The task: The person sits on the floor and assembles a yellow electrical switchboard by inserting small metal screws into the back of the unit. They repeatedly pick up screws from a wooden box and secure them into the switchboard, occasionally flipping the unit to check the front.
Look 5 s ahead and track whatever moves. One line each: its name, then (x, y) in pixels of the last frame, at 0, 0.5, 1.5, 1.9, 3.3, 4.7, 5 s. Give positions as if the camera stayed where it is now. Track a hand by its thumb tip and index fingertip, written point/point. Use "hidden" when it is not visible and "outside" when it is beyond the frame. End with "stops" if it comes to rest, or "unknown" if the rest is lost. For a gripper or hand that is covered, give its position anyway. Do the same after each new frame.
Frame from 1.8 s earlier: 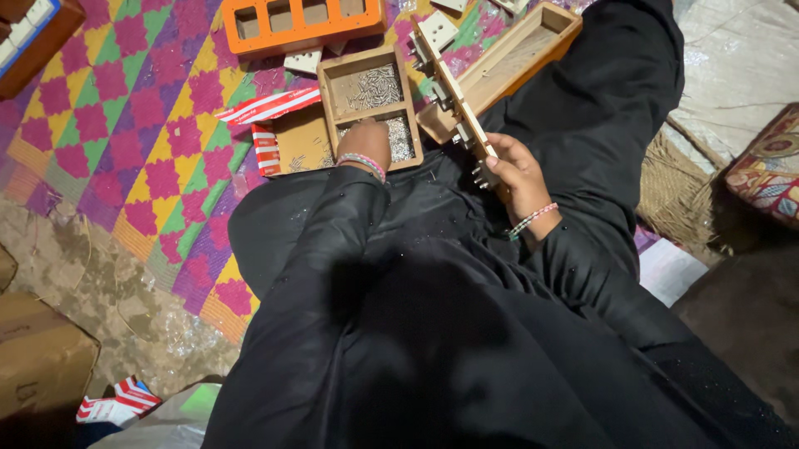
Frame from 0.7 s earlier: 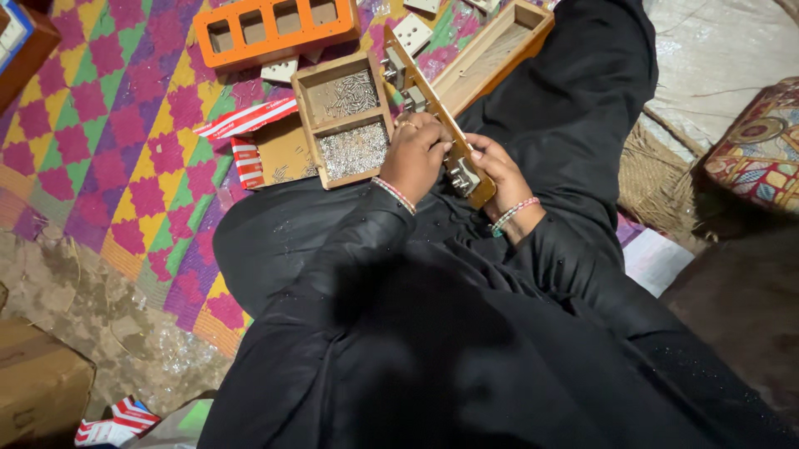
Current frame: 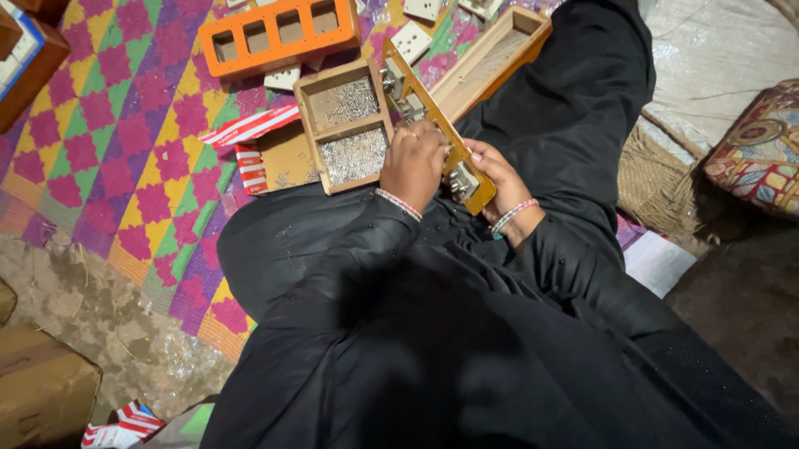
left hand: (445, 149)/(440, 145) (446, 152)/(443, 149) (438, 161)/(450, 154) (435, 160)/(449, 151) (358, 155)/(357, 153) (434, 166)/(433, 162) (437, 169)/(437, 162)
right hand: (476, 155)/(459, 144) (474, 156)/(459, 146) (474, 157)/(460, 147) (474, 157)/(460, 146) (479, 151)/(458, 138) (493, 145)/(458, 129) (498, 145)/(465, 126)

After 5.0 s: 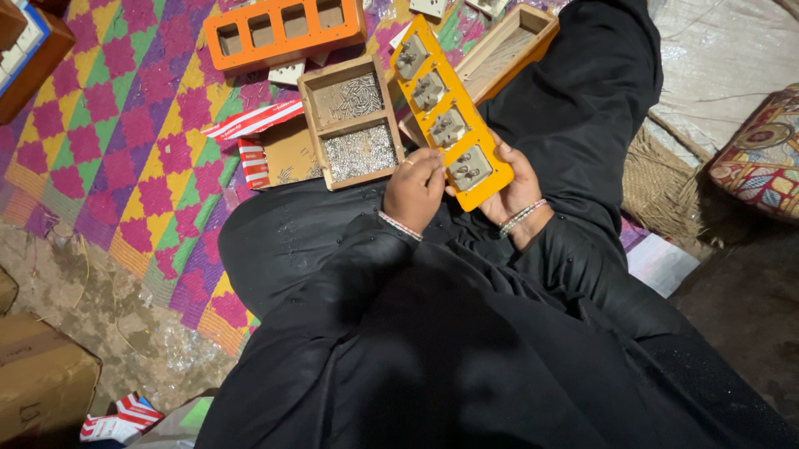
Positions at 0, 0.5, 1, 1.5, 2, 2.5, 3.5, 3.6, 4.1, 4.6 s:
yellow switchboard panel with white switches and sockets: (447, 114) (437, 112) (439, 112) (438, 112) (439, 109) (437, 109) (412, 122) (415, 121) (404, 113) (412, 109)
left hand: (440, 167)/(441, 160) (435, 160)/(433, 159) (438, 161)/(439, 156) (432, 163)/(438, 156) (428, 158)/(426, 151) (426, 159)/(424, 155) (439, 172)/(438, 181) (441, 179)/(441, 182) (436, 182)/(436, 176) (439, 174)/(438, 170)
right hand: (504, 145)/(470, 124) (505, 148)/(465, 132) (507, 152)/(470, 128) (508, 150)/(464, 134) (506, 152)/(463, 131) (505, 154)/(465, 129) (447, 201)/(449, 145) (449, 200)/(443, 146) (448, 205)/(464, 127) (459, 194)/(469, 128)

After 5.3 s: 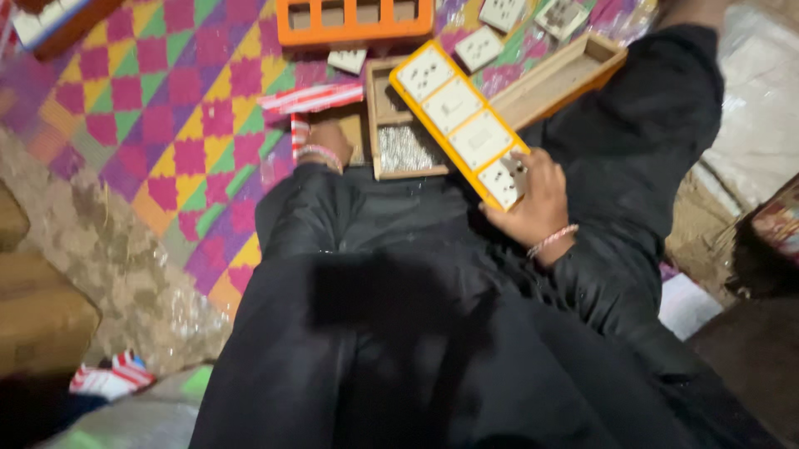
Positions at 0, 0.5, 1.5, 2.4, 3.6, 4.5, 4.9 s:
left hand: (348, 142)/(339, 136) (353, 154)/(347, 149) (373, 138)/(372, 126) (475, 181)/(474, 177) (346, 159)/(340, 153) (335, 126)/(340, 119) (453, 171)/(457, 167)
right hand: (486, 209)/(514, 158) (486, 218)/(512, 166) (478, 208)/(499, 159) (480, 212)/(502, 158) (480, 211)/(503, 153) stops

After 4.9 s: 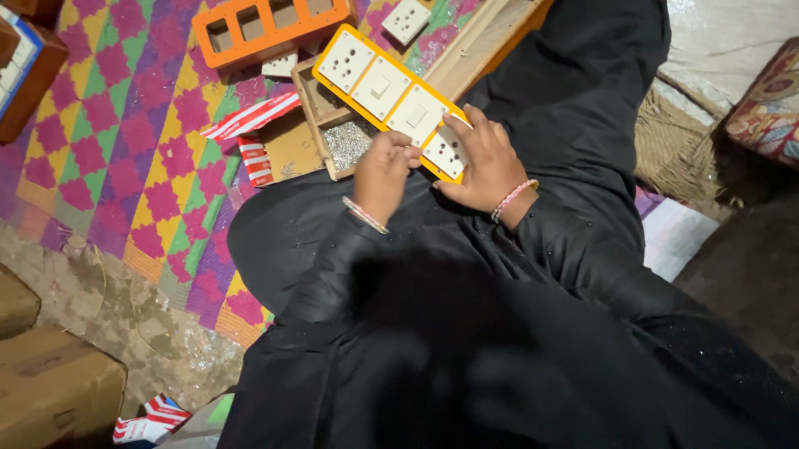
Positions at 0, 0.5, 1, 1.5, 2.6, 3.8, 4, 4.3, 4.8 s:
yellow switchboard panel with white switches and sockets: (397, 104) (396, 105) (385, 110) (382, 101) (391, 90) (405, 79) stops
left hand: (408, 151)/(411, 146) (453, 175)/(444, 173) (430, 200)/(445, 178) (431, 169)/(433, 175) (338, 146)/(337, 145) (427, 127)/(426, 124) stops
right hand: (442, 189)/(447, 118) (442, 181)/(444, 119) (436, 183)/(436, 123) (424, 184)/(425, 123) (443, 166)/(435, 128) (461, 143)/(445, 115) stops

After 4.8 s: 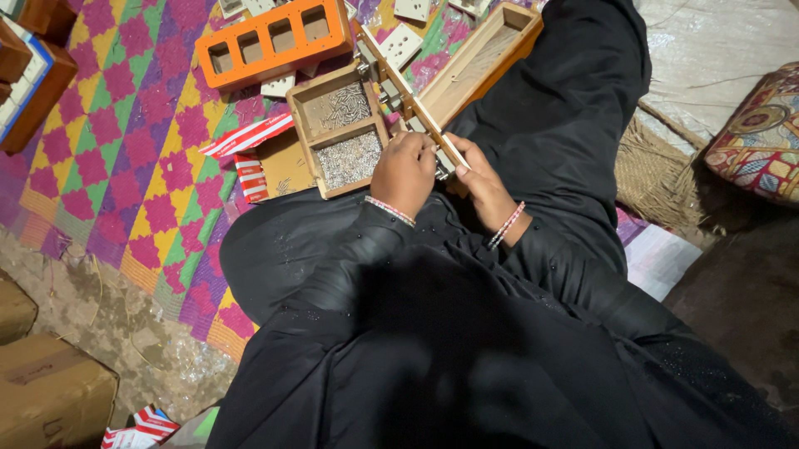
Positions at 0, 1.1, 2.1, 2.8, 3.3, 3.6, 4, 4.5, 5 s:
yellow switchboard panel with white switches and sockets: (411, 101) (411, 103) (404, 108) (405, 105) (420, 117) (426, 118) (425, 119) (415, 119) (415, 120)
left hand: (432, 145)/(427, 148) (419, 153)/(430, 147) (349, 158)/(348, 158) (408, 160)/(407, 160) (429, 170)/(426, 168) (432, 174)/(430, 171) (429, 172)/(427, 174) (433, 147)/(428, 146) (433, 147)/(431, 145)
right hand: (458, 166)/(444, 138) (456, 170)/(443, 139) (457, 175)/(442, 134) (467, 157)/(448, 120) (470, 148)/(446, 140) (476, 142)/(450, 136) (452, 166)/(458, 134) (445, 177)/(457, 149) (444, 176)/(454, 151)

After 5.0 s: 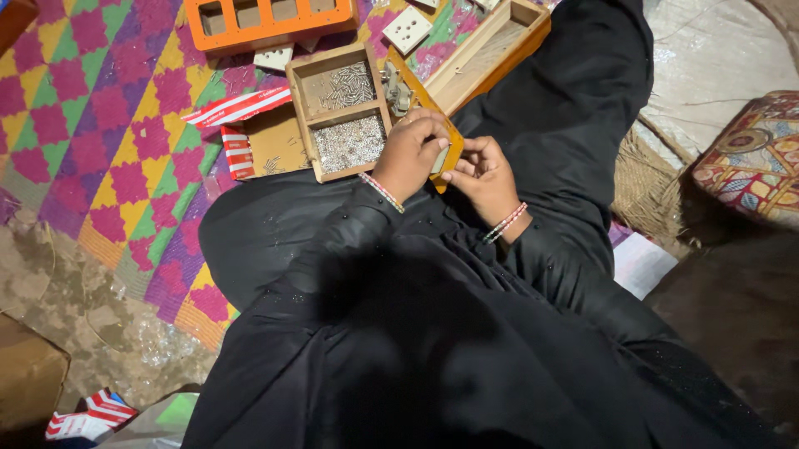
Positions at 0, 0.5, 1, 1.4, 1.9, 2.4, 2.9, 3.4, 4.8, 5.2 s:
left hand: (443, 141)/(441, 138) (444, 144)/(441, 140) (443, 150)/(446, 143) (444, 150)/(442, 145) (386, 131)/(383, 126) (366, 124)/(368, 128) (371, 134)/(376, 133) (377, 129)/(378, 125) (428, 134)/(429, 130) (431, 134)/(431, 132)

